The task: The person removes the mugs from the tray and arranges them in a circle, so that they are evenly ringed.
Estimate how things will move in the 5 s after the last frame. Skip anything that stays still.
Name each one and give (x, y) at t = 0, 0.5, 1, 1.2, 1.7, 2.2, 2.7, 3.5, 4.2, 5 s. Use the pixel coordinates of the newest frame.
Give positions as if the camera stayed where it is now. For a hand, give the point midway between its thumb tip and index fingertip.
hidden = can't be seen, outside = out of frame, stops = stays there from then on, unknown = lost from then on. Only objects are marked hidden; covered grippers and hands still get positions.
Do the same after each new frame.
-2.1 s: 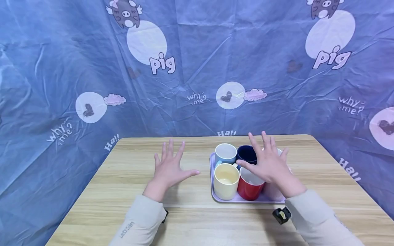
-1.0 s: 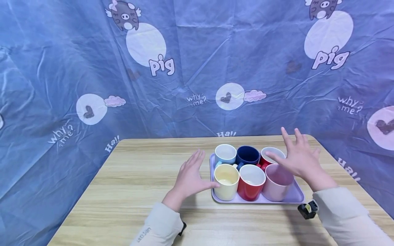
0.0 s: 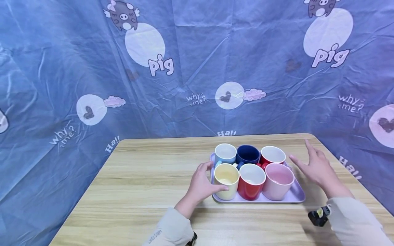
pale yellow mug: (227, 181) (227, 181) (226, 181) (226, 181) (226, 181) (225, 180) (223, 165) (197, 142) (180, 147) (172, 152)
left hand: (225, 176) (228, 177) (229, 177) (229, 177) (229, 176) (228, 175) (225, 160) (197, 138) (181, 142) (172, 148)
right hand: (307, 148) (311, 159) (306, 173) (304, 177) (302, 180) stops

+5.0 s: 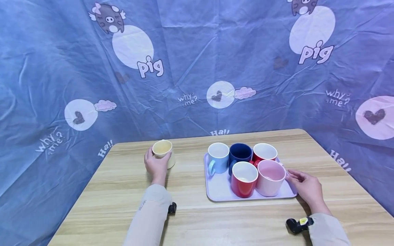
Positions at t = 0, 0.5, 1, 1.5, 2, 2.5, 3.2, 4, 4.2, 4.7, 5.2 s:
left hand: (165, 150) (164, 151) (164, 151) (159, 147) (165, 145) (188, 148) (223, 159) (246, 175) (248, 175) stops

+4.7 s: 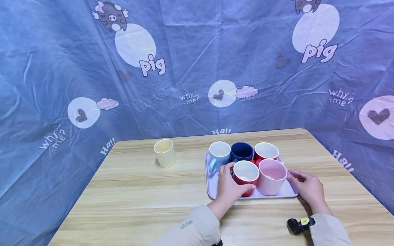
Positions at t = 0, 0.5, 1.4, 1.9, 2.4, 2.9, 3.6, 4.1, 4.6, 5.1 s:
red mug with white inside: (246, 178) (246, 178) (243, 174) (245, 168) (237, 154) (211, 150) (185, 163) (169, 173) (151, 177) (144, 172)
left hand: (250, 175) (250, 174) (247, 169) (248, 162) (240, 149) (213, 145) (184, 158) (167, 168) (148, 172) (140, 168)

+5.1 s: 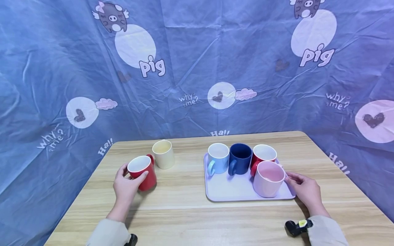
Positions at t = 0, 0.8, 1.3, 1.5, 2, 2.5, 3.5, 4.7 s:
red mug with white inside: (142, 173) (142, 161) (143, 162) stops
left hand: (139, 169) (139, 158) (142, 158) (143, 158) (144, 159) (144, 158) (154, 157) (225, 161)

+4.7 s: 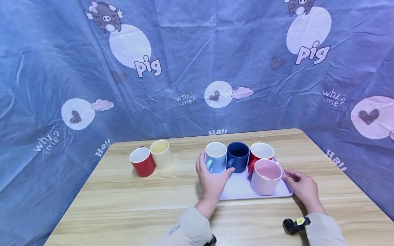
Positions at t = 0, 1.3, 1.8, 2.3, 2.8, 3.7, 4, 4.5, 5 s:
pink mug: (267, 177) (267, 177) (267, 177) (268, 177) (271, 170) (245, 141) (225, 135) (198, 136) (187, 146)
left hand: (222, 160) (270, 172) (275, 174) (275, 175) (280, 166) (250, 135) (229, 128) (201, 130) (188, 141)

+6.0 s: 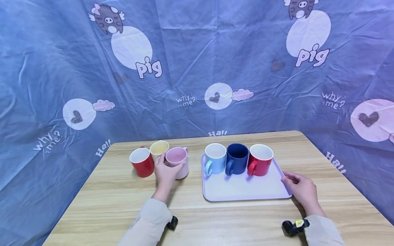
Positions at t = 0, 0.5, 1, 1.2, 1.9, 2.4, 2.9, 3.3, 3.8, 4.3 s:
left hand: (179, 158) (178, 159) (178, 158) (178, 157) (178, 157) (180, 155) (198, 159) (207, 164) (214, 170) (215, 170)

